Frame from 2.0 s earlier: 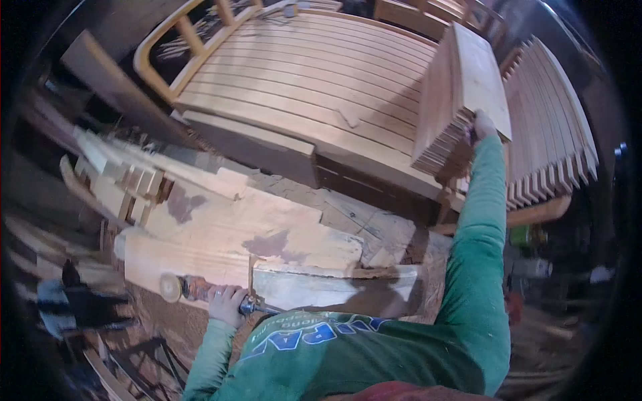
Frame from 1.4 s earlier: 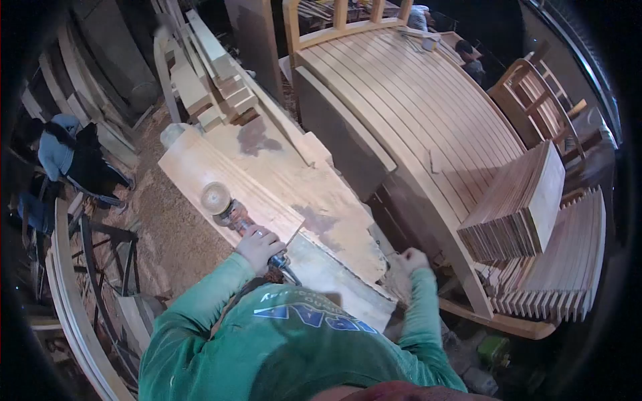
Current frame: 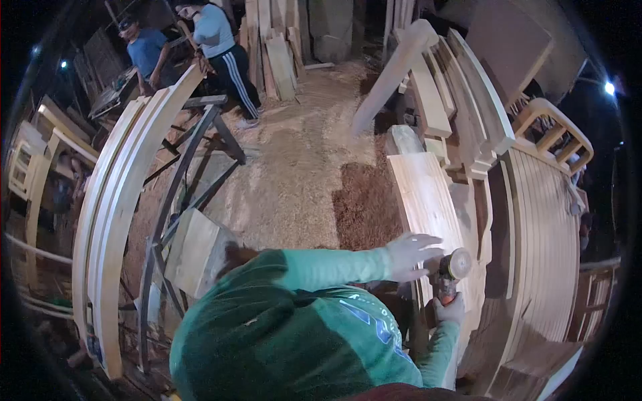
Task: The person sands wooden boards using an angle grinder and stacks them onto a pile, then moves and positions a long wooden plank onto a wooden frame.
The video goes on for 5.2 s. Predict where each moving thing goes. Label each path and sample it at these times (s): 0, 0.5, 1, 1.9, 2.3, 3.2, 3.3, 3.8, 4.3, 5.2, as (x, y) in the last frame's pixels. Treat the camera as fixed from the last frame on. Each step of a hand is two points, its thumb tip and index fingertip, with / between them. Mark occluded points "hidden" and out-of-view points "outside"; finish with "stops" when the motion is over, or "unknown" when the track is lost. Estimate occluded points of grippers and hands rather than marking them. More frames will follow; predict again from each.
orange and black angle grinder: (447, 288) (448, 290) (450, 296) (445, 304) (449, 292) (430, 261) (443, 271) (465, 321) (470, 342) (475, 350)
left hand: (423, 272)/(442, 250) (436, 293)/(458, 269) (449, 288)/(462, 266) (417, 306)/(417, 305) (381, 287)/(386, 284) (408, 302)/(410, 277) (402, 324)/(418, 303) (405, 344)/(418, 330) (412, 354)/(427, 342) (423, 368)/(437, 356)
right hand: (435, 302)/(453, 298) (437, 303)/(454, 300) (440, 306)/(452, 300) (440, 321)/(445, 319) (434, 308)/(451, 299) (449, 241)/(434, 232) (469, 262)/(446, 248) (484, 318)/(477, 305) (486, 342)/(482, 330) (489, 345)/(485, 335)

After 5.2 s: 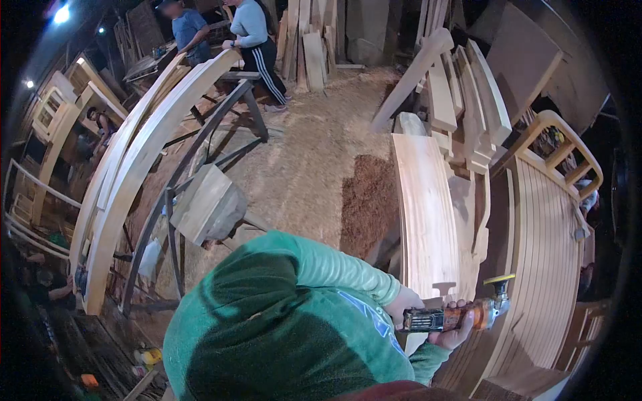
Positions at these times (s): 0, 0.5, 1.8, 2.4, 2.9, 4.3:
right hand: (473, 314)/(469, 301) (474, 321)/(469, 315) (473, 310)/(463, 308) (470, 314)/(463, 314) (467, 311)/(461, 311) (464, 322)/(461, 319)

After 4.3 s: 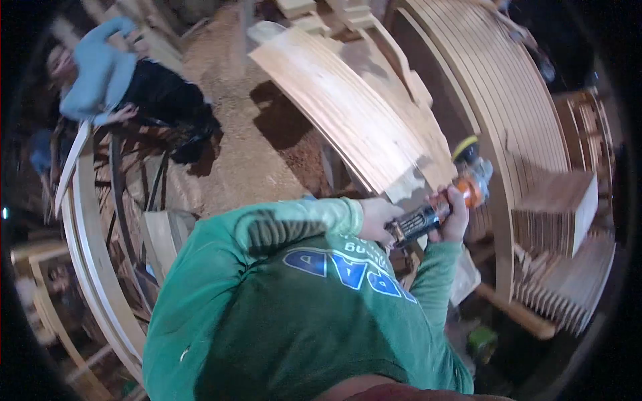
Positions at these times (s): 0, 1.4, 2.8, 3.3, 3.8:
orange and black angle grinder: (446, 203) (391, 171) (404, 180) (425, 151) (399, 169)
right hand: (453, 190)/(449, 187) (377, 173)/(387, 170) (390, 183)/(397, 180) (411, 142)/(418, 160) (383, 165)/(392, 171)

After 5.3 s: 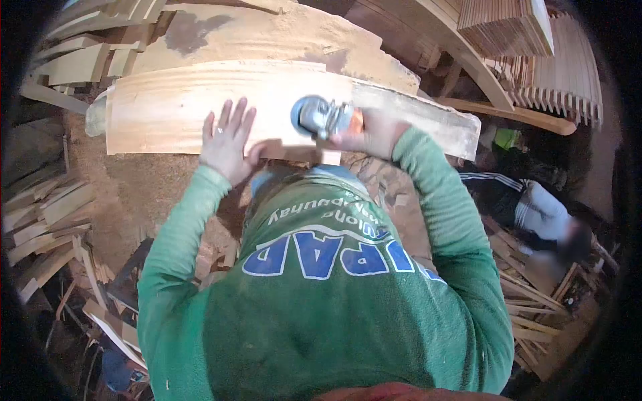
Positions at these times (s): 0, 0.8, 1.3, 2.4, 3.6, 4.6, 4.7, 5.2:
orange and black angle grinder: (347, 122) (428, 103) (457, 157) (373, 91) (348, 132) (344, 95) (367, 84) (360, 110)
wide pale wooden board: (225, 110) (225, 110) (247, 58) (229, 98) stops
left hand: (255, 148)/(255, 112) (293, 157)/(324, 139) (323, 43)/(286, 26) (263, 59)/(252, 54) (263, 59)/(252, 54) (265, 59)/(255, 53) (265, 60)/(255, 53) (272, 65)/(261, 53)
right hand: (334, 140)/(336, 122) (422, 99)/(416, 110) (453, 156)/(440, 161) (356, 102)/(368, 101) (336, 147)/(338, 121) (322, 109)/(340, 104) (346, 92)/(360, 93) (340, 124)/(350, 115)

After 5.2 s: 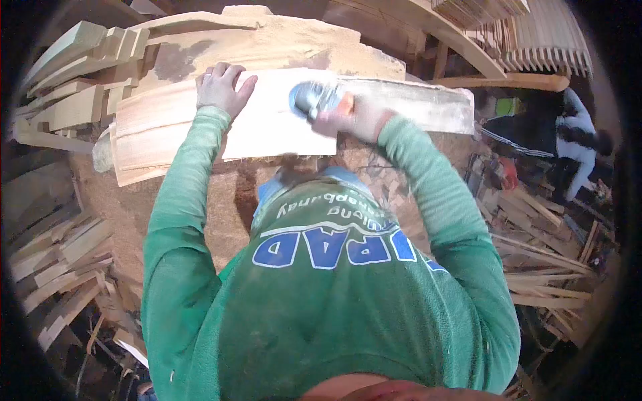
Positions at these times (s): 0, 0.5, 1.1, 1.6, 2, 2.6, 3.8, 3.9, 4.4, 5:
orange and black angle grinder: (341, 104) (434, 126) (442, 130) (435, 104) (437, 104) (350, 146) (333, 138) (320, 109) (340, 131) (336, 132)
wide pale wooden board: (225, 117) (224, 116) (222, 102) (100, 57) (206, 120) (221, 126) stops
left hand: (253, 79)/(241, 70) (329, 103)/(323, 70) (273, 71)/(270, 39) (40, 87)/(53, 83) (147, 162)/(168, 165) (185, 137)/(173, 140) (212, 110)/(194, 95) (212, 109)/(194, 95) (212, 110)/(194, 96) (223, 101)/(209, 84)
right hand: (323, 121)/(334, 111) (416, 128)/(418, 127) (429, 132)/(426, 126) (420, 109)/(417, 103) (420, 110)/(417, 105) (344, 169)/(341, 144) (329, 157)/(321, 128) (308, 135)/(317, 115) (333, 151)/(332, 131) (323, 150)/(326, 133)

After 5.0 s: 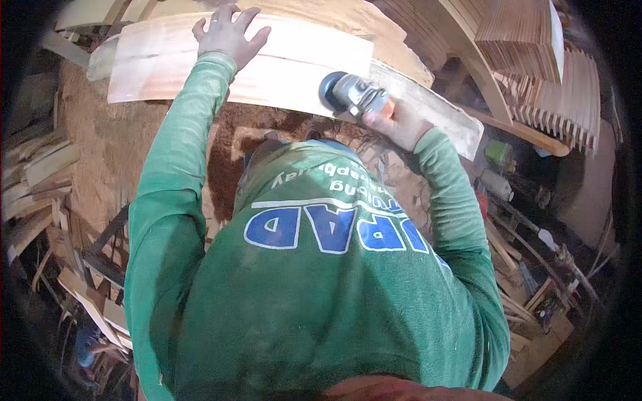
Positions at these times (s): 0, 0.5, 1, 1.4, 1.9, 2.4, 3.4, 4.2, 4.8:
orange and black angle grinder: (379, 106) (400, 56) (377, 56) (417, 52) (467, 128) (405, 124) (402, 67) (399, 104) (386, 102)
wide pale wooden board: (242, 60) (242, 60) (242, 60) (242, 60) (271, 39) (264, 48) (256, 48) stops
left hand: (265, 32)/(257, 10) (267, 49)/(252, 18) (227, 98)/(253, 62) (230, 99)/(253, 63) (292, 3)/outside (303, 13)/(277, 6) (302, 10)/(276, 2) stops
right hand: (364, 118)/(363, 104) (388, 59)/(392, 69) (363, 70)/(368, 66) (408, 59)/(409, 66) (458, 128)/(454, 120) (393, 135)/(389, 120) (388, 80)/(394, 79) (389, 119)/(388, 100) (376, 114)/(376, 97)

